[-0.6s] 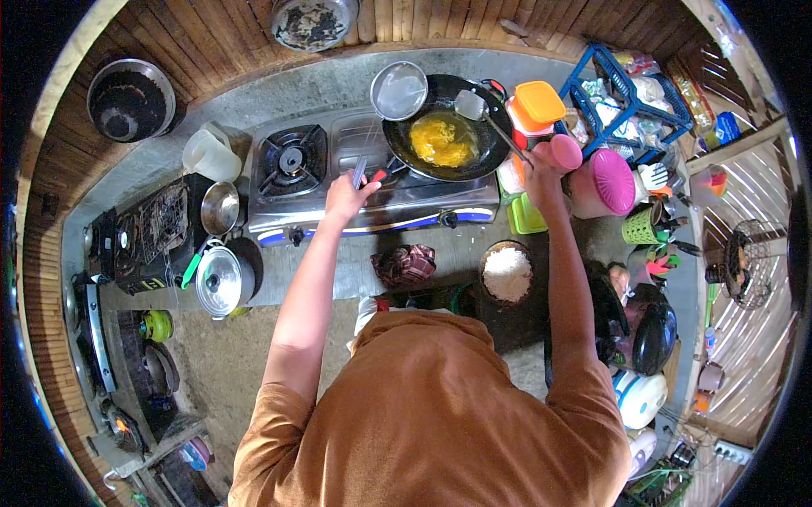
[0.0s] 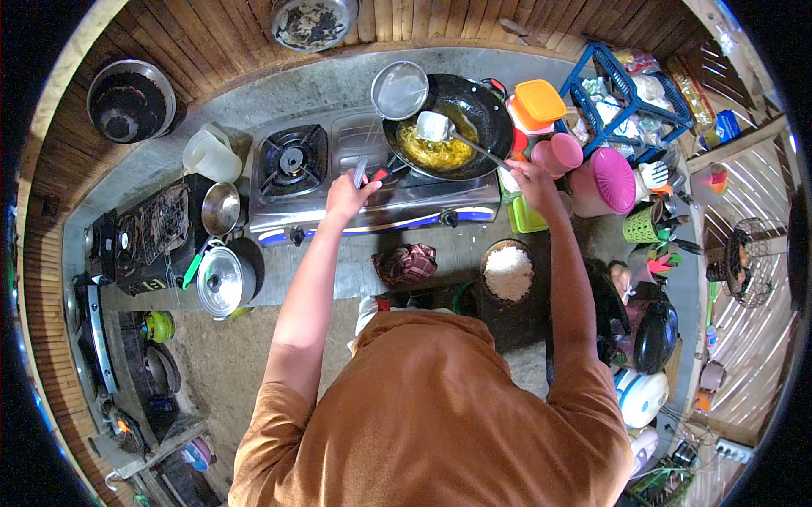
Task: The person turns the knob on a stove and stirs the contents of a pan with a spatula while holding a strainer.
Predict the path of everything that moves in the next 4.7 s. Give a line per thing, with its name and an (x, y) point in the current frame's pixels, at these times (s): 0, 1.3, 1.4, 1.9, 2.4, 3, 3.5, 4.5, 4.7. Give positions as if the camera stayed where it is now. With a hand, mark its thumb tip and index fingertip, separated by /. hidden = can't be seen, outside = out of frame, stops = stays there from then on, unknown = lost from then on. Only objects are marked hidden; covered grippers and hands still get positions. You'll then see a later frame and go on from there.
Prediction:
metal spatula with long handle: (459, 138) (467, 129) (461, 137) (491, 163) (467, 146) (498, 146) (486, 131) (497, 130) (499, 152)
right hand: (514, 171)/(510, 163) (502, 157)/(501, 148) (499, 162)/(496, 154) (550, 195)/(542, 181) (507, 187)/(500, 172) (534, 175)/(533, 167) (518, 168)/(519, 158) (526, 170)/(528, 160) (531, 179)/(533, 176)

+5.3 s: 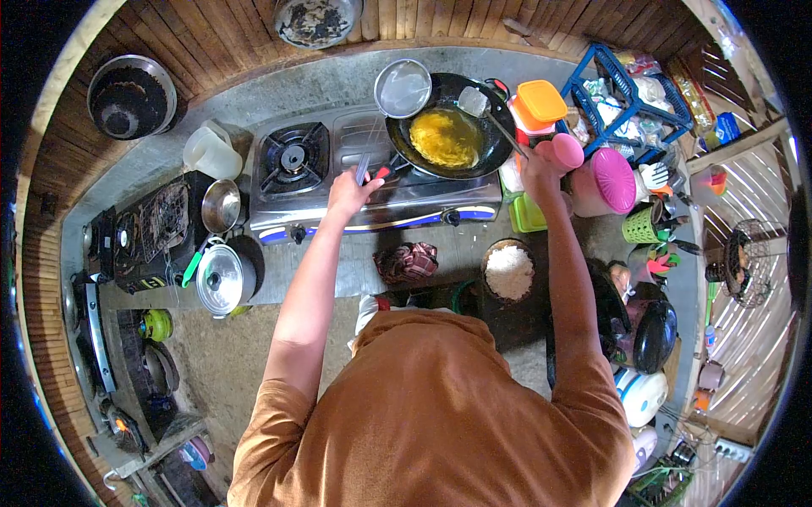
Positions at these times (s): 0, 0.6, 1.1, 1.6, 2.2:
metal spatula with long handle: (495, 123) (464, 144) (502, 172) (475, 146) (496, 178)
right hand: (520, 158)/(520, 147) (513, 177)/(507, 165) (556, 204)/(545, 186) (504, 180)/(499, 160) (545, 204)/(532, 183)

